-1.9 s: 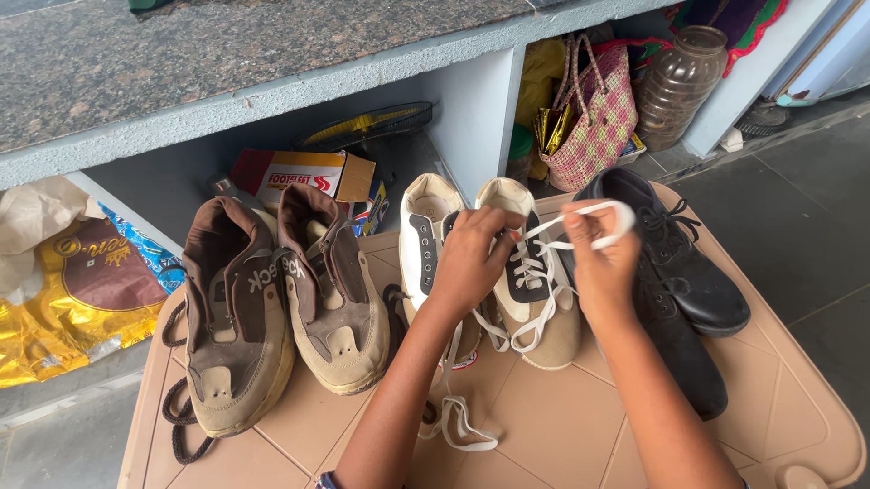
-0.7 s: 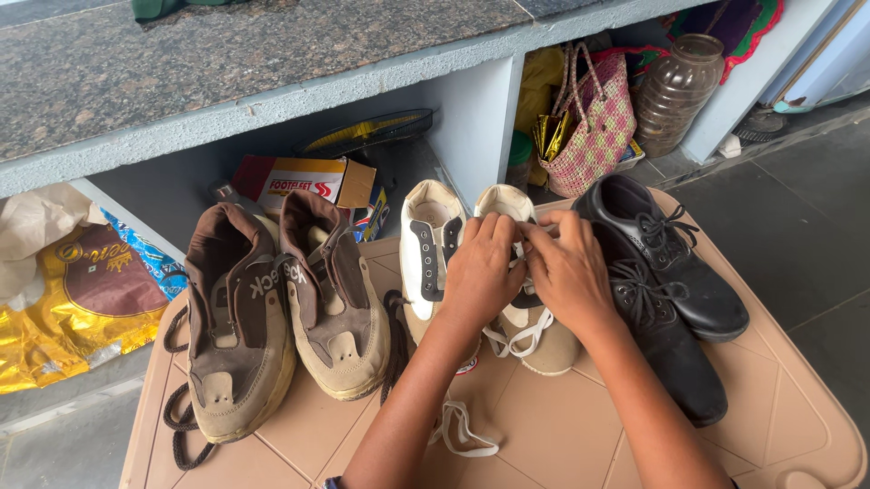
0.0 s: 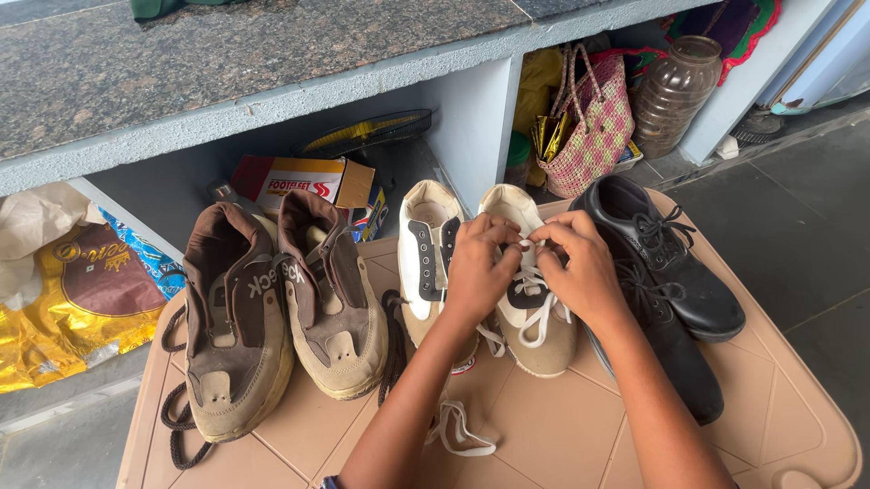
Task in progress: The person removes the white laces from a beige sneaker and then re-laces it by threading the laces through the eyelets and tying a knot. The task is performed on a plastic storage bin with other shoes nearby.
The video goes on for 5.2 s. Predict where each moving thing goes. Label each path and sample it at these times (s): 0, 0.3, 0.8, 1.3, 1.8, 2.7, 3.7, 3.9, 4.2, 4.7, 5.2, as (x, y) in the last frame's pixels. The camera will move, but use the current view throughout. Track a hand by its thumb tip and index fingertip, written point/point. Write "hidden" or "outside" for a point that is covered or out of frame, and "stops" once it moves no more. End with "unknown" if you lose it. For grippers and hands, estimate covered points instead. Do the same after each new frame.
white shoelace: (533, 283) (538, 278) (526, 267) (522, 257) (524, 270) (523, 254) (498, 242) (488, 238) (465, 238) (487, 265) (523, 280)
left hand: (516, 249)/(519, 242) (522, 263)/(514, 235) (522, 238)/(518, 227) (529, 243)/(520, 230) (527, 257)/(525, 236) (528, 234)/(520, 227) (516, 231)/(504, 238) (505, 225)/(499, 233) (472, 209)/(469, 209) (478, 221)/(430, 203) (516, 246)/(526, 223)
right hand: (540, 248)/(535, 236) (534, 245)/(531, 232) (529, 245)/(532, 236) (542, 240)/(537, 224) (533, 243)/(531, 233) (536, 253)/(537, 236) (542, 250)/(537, 230) (531, 264)/(529, 230) (533, 262)/(529, 240) (527, 276)/(530, 270) (528, 267)/(532, 263)

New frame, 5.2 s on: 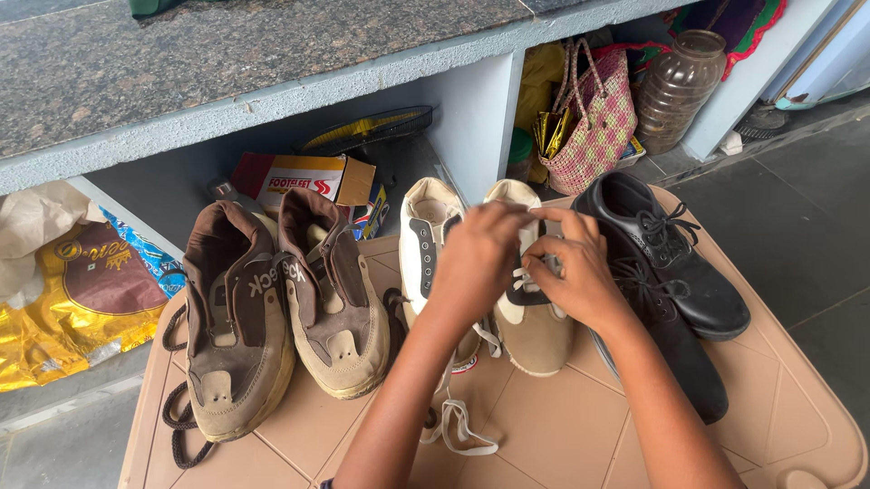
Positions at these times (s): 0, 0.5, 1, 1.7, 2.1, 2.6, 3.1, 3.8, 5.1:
white shoelace: (523, 278) (525, 269) (537, 267) (539, 261) (543, 254) (541, 254) (553, 246) (550, 266) (556, 244)
left hand: (516, 245)/(526, 222) (515, 267)/(517, 254) (530, 257)/(534, 244) (525, 250)/(529, 240) (520, 261)/(525, 246) (516, 245)/(518, 236) (522, 253)/(522, 242) (521, 259)/(525, 247) (524, 271)/(524, 257)
right hand: (528, 265)/(533, 261) (538, 258)/(535, 261) (529, 263)/(531, 249) (525, 260)/(532, 245) (537, 238)/(542, 234) (516, 254)/(525, 244) (547, 236)/(547, 229) (544, 240)/(540, 233) (574, 241)/(582, 190)

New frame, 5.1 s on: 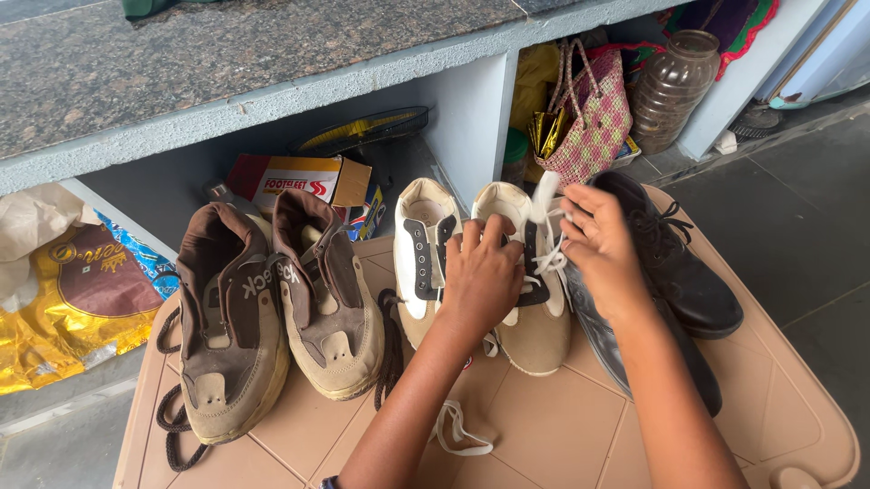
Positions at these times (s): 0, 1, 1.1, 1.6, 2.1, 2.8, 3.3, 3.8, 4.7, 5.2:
white shoelace: (549, 242) (522, 270) (522, 266) (518, 261) (519, 257) (514, 247) (514, 238) (525, 271) (469, 254) (462, 232)
left hand: (518, 269)/(517, 255) (514, 254)/(512, 248) (512, 255)/(510, 251) (520, 259)/(519, 240) (521, 259)/(516, 235) (522, 241)/(520, 223) (518, 235)/(513, 226) (528, 256)/(527, 240) (471, 217)/(456, 218) (459, 226)/(422, 186)
right hand: (567, 238)/(575, 188) (533, 260)/(525, 246) (529, 263)/(526, 248) (529, 251)/(525, 240) (526, 242)/(532, 236) (523, 244)/(533, 237) (529, 251)/(528, 229) (534, 239)/(536, 230) (519, 270)/(521, 263) (515, 284)/(519, 276)

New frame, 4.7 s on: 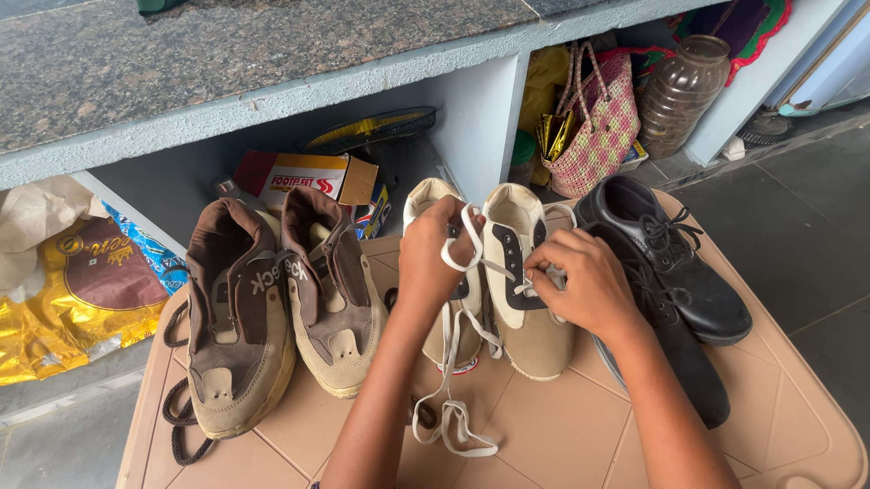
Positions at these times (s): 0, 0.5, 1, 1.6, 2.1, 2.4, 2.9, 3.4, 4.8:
white shoelace: (478, 255) (472, 233) (523, 277) (530, 270) (527, 268) (533, 258) (548, 253) (553, 247) (575, 239)
left hand: (482, 218)/(467, 219) (468, 227)/(433, 186) (512, 264)/(525, 257) (521, 264)/(520, 254) (514, 258)/(520, 244) (521, 250)/(518, 242) (526, 269)/(528, 255) (521, 246)/(525, 235) (517, 259)/(518, 250)
right hand: (528, 272)/(530, 265) (523, 286)/(528, 278) (535, 276)/(535, 274) (538, 273)/(537, 261) (533, 254)/(540, 250) (535, 258)/(539, 238) (544, 244)/(546, 239) (523, 266)/(526, 249) (540, 256)/(540, 236)

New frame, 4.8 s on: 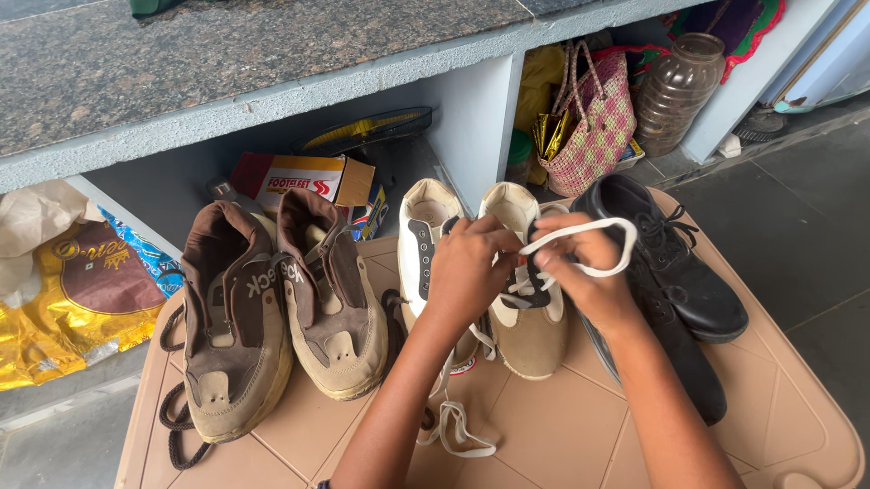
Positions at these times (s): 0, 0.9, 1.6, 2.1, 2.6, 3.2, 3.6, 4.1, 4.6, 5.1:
white shoelace: (574, 239) (566, 245) (579, 231) (574, 248) (572, 246) (572, 257) (551, 264) (534, 273) (532, 268) (529, 267)
left hand: (516, 259)/(517, 251) (483, 263)/(494, 258) (523, 260)/(524, 254) (515, 266)/(529, 254) (527, 296)/(519, 278) (520, 284)/(521, 279) (513, 282)/(517, 278) (519, 289)/(509, 277) (522, 276)/(519, 265) (536, 273)/(525, 262)
right hand: (538, 256)/(538, 236) (536, 247)/(535, 243) (547, 242)/(548, 221) (542, 237)/(550, 237) (557, 234)/(560, 224) (550, 253)/(558, 274) (563, 236)/(554, 203) (531, 276)/(530, 266) (535, 275)/(534, 255) (536, 261)/(534, 250)

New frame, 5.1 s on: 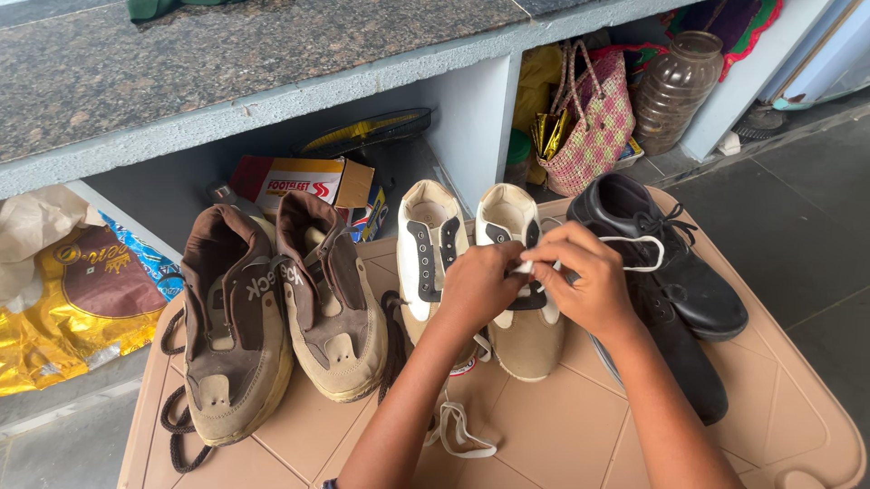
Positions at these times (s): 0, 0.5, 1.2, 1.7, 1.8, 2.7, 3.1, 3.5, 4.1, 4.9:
white shoelace: (527, 268) (524, 265) (520, 251) (518, 262) (518, 262) (519, 270) (513, 260) (513, 260) (482, 280) (521, 266)
left hand: (534, 273)/(524, 263) (527, 273)/(516, 252) (528, 272)/(513, 256) (514, 245)/(517, 236) (519, 245)/(520, 233) (512, 240)/(517, 230) (491, 222)/(498, 220) (495, 226)/(493, 227) (465, 229)/(404, 171) (506, 273)/(512, 253)
right hand: (535, 262)/(532, 251) (534, 259)/(534, 252) (529, 261)/(537, 256) (527, 270)/(526, 254) (527, 266)/(530, 256) (536, 259)/(535, 253) (530, 280)/(526, 267) (523, 267)/(523, 259) (519, 298)/(522, 293) (534, 261)/(538, 253)

